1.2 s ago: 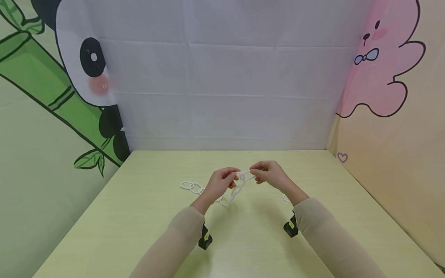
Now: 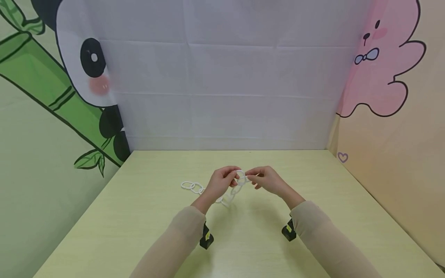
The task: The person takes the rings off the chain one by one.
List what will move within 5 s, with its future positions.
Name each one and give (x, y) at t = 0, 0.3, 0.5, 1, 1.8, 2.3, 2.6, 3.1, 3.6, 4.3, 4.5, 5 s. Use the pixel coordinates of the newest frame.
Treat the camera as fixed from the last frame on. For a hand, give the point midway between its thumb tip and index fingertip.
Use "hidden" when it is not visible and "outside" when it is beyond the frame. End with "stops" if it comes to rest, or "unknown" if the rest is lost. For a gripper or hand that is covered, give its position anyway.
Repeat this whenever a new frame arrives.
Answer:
white plastic ring: (250, 178) (249, 178) (249, 178) (248, 178) (250, 172) (258, 168) (264, 165) (273, 163) (282, 165) (293, 170) (294, 172) (298, 177)
right hand: (240, 176) (240, 177) (239, 178) (238, 177) (247, 170) (254, 166) (261, 163) (270, 161) (279, 162) (288, 167) (291, 170) (294, 175)

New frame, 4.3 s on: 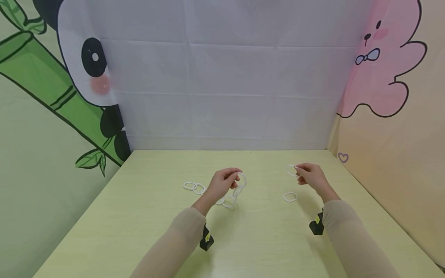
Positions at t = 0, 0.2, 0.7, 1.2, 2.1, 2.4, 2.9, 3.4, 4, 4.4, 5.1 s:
white plastic ring: (293, 170) (295, 172) (299, 177) (301, 183) (303, 191) (304, 194) (305, 195) (305, 198) (306, 199) stops
right hand: (289, 167) (291, 170) (295, 175) (295, 179) (299, 188) (301, 190) (303, 194) (303, 198) (305, 200) (305, 200) (306, 196)

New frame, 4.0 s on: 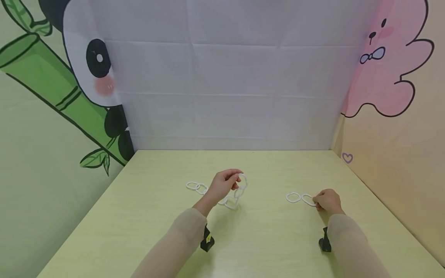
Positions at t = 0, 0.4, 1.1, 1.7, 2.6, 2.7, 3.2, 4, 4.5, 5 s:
right hand: (308, 201) (308, 201) (310, 196) (306, 181) (289, 157) (287, 156) (279, 152) (261, 154) (249, 163) (243, 173)

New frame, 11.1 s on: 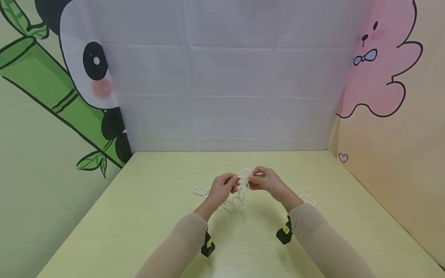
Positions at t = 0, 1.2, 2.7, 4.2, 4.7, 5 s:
white plastic ring: (245, 175) (259, 173) (285, 187) (297, 207) (299, 210) (299, 211)
right hand: (243, 178) (258, 176) (283, 187) (294, 204) (296, 206) (297, 207)

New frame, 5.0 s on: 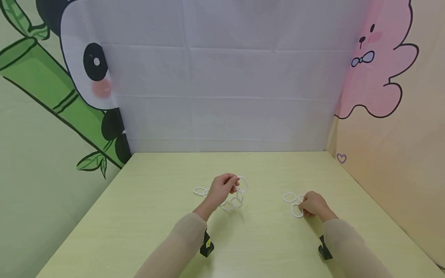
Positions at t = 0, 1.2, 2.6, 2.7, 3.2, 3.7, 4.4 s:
right hand: (295, 207) (293, 195) (272, 167) (271, 167) (259, 166) (248, 170) (238, 182)

